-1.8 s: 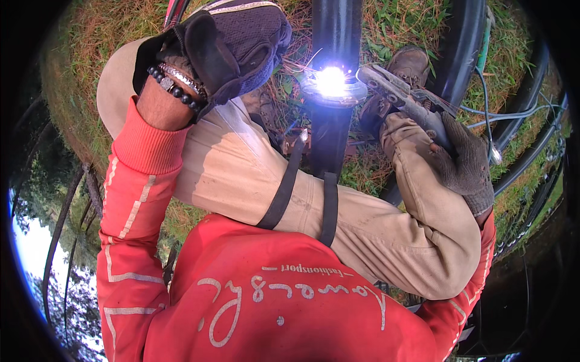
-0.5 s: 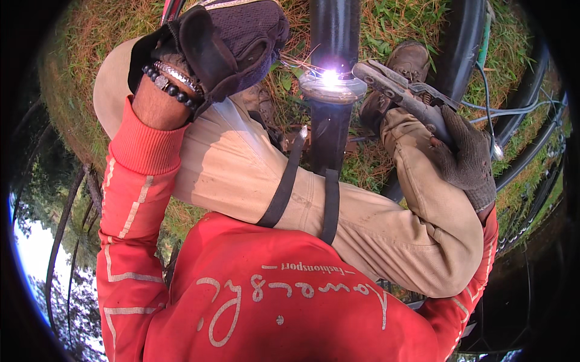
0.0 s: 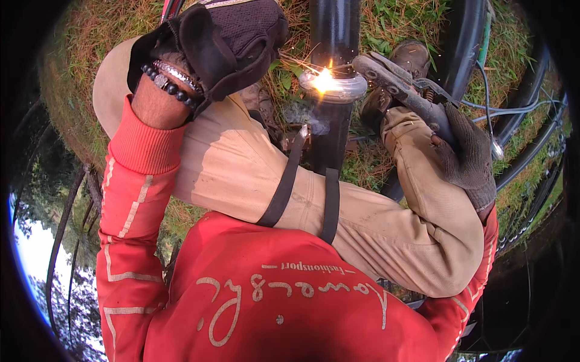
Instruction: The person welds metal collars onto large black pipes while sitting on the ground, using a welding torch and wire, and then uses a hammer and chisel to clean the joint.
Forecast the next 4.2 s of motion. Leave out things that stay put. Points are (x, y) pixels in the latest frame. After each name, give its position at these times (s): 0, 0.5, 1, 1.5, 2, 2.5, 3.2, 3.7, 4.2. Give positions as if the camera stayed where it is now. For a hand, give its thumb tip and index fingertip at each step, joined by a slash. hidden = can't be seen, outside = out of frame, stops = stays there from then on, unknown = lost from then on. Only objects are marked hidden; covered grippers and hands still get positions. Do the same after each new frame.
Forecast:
welding electrode holder: (404, 92) (401, 94) (410, 95) (424, 103) (413, 107) (412, 106) (423, 101) (419, 108) (411, 106)
thin filler wire bunched with pine needles: (295, 61) (300, 63) (290, 53) (326, 59) (330, 65) (328, 67) (339, 66) (343, 66) hidden
left hand: (267, 45)/(267, 42) (270, 47)/(272, 41) (273, 43)/(275, 39) (287, 49)/(287, 38) (296, 55)/(297, 41) (300, 68)/(308, 59) (312, 53)/(309, 44) (315, 50)/(308, 45) unknown
right hand: (429, 139)/(434, 103) (437, 141)/(443, 103) (438, 140)/(444, 102) (445, 153)/(446, 123) (439, 156)/(448, 122) (436, 155)/(447, 122) (439, 152)/(449, 120) (439, 158)/(450, 123) (435, 156)/(447, 121)

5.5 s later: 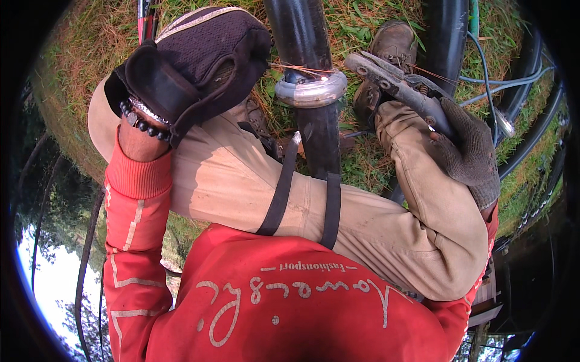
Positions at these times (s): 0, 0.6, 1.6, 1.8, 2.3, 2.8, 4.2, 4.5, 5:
welding electrode holder: (402, 89) (400, 89) (525, 82) (522, 71) hidden hidden hidden (490, 340) (459, 338)
thin filler wire bunched with pine needles: hidden (294, 65) hidden hidden hidden hidden hidden hidden outside
right hand: (435, 140)/(441, 104) (436, 139)/(442, 100) (503, 115)/(515, 99) (509, 108)/(523, 95) unknown

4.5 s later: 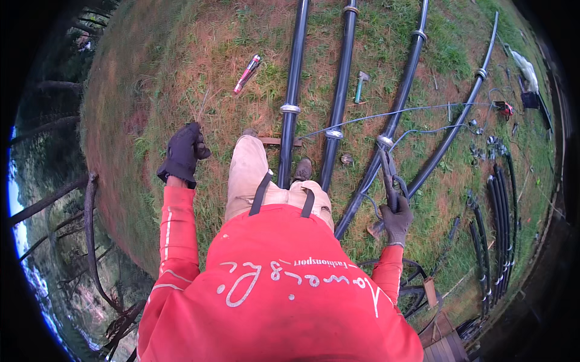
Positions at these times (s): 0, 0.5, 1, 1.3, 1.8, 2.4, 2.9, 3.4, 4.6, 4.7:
welding electrode holder: (390, 181) (354, 172) (321, 150) (316, 137) (307, 130) stops
thin filler wire bunched with pine needles: (201, 104) (222, 125) (258, 124) (276, 116) stops
left hand: (195, 124)/(197, 129) (218, 142)/(218, 143) (253, 132)/(252, 136) (268, 120)/(267, 119) (270, 114)/(268, 112) stops
right hand: (385, 206)/(394, 196) (354, 197)/(363, 185) (328, 165)/(332, 154) (323, 150)/(325, 140) (314, 144)/(316, 134) stops

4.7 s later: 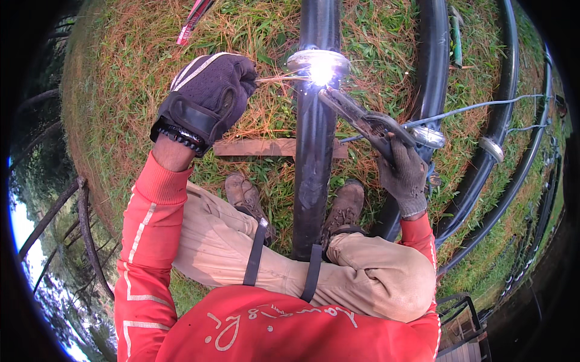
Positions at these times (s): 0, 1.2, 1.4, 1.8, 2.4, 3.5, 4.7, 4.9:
thin filler wire bunched with pine needles: (278, 79) (295, 76) (295, 76) (291, 75) (296, 76) (297, 75) (276, 58) (272, 53)
left hand: (249, 84)/(245, 76) (265, 82)/(261, 75) (266, 82)/(262, 75) (265, 81)/(262, 74) (269, 81)/(264, 75) (268, 80)/(266, 71) (249, 74)/(243, 72) (242, 67)/(235, 64)
right hand: (384, 158)/(391, 130) (387, 158)/(393, 131) (386, 156)/(393, 129) (386, 155)/(391, 129) (385, 154)/(390, 127) (386, 152)/(389, 126) (362, 171)/(370, 155) (354, 171)/(363, 154)

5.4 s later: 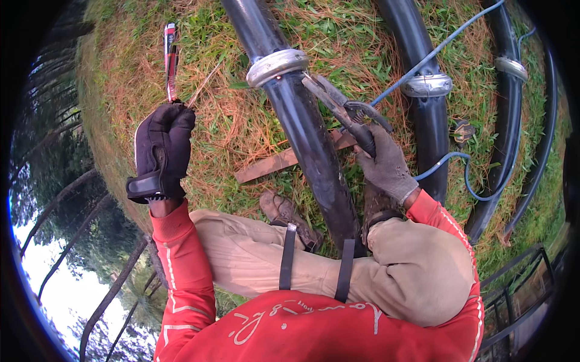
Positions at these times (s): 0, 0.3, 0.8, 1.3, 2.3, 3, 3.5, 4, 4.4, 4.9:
thin filler wire bunched with pine needles: (205, 84) (205, 85) (204, 84) (200, 91) (199, 101) (200, 102) (196, 102) (196, 102) (198, 102) (201, 102)
left hand: (189, 114)/(186, 112) (190, 113)/(187, 115) (191, 113)/(188, 112) (185, 121)/(182, 110) (186, 124)/(182, 121) (184, 126)/(179, 115) (177, 125)/(176, 112) (184, 126)/(180, 116) stops
right hand: (360, 150)/(369, 127) (360, 149)/(368, 126) (360, 148)/(367, 123) (367, 148)/(373, 124) (366, 143)/(371, 119) (367, 140)/(371, 116) (370, 144)/(375, 122) (369, 141)/(373, 117) (368, 138)/(373, 116) (371, 135)/(373, 113)

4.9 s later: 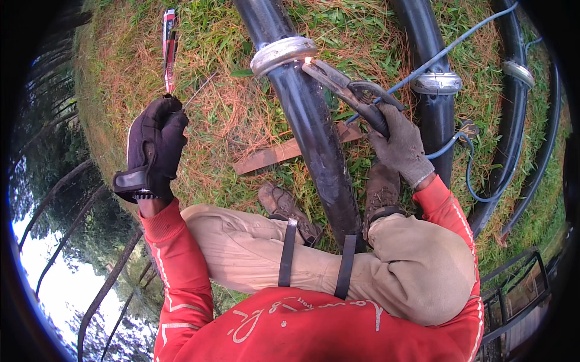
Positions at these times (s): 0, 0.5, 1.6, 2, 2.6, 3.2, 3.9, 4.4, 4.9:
welding electrode holder: (350, 94) (416, 76) (511, 136) (495, 149) (497, 138) (515, 170) (488, 189) (514, 201) (560, 219)
thin filler wire bunched with pine needles: (199, 91) hidden hidden hidden hidden hidden (378, 177) (352, 176) (192, 110)
red and white electrode box with dark glasses: (169, 51) (169, 51) (170, 38) (182, 45) (156, 105) (394, 160) (391, 203) (377, 207) (240, 131)
long grey welding electrode: hidden hidden hidden hidden hidden hidden hidden (460, 207) (476, 126)
left hand: (181, 116)/(178, 105) (158, 100)/(159, 89) (174, 58)/(168, 67) (190, 62)/(185, 69) (165, 138)/(164, 128) (349, 217)/(356, 176) (344, 233)/(354, 197) (319, 238)/(328, 205) (206, 185)/(191, 149)
right hand: (375, 129)/(379, 106) (404, 126)/(420, 106) (490, 155)/(498, 153) (484, 174)/(502, 168) (476, 165)/(486, 151) (474, 198)/(501, 174) (454, 215)/(488, 175) (476, 216)/(500, 187) (544, 207)/(548, 196)

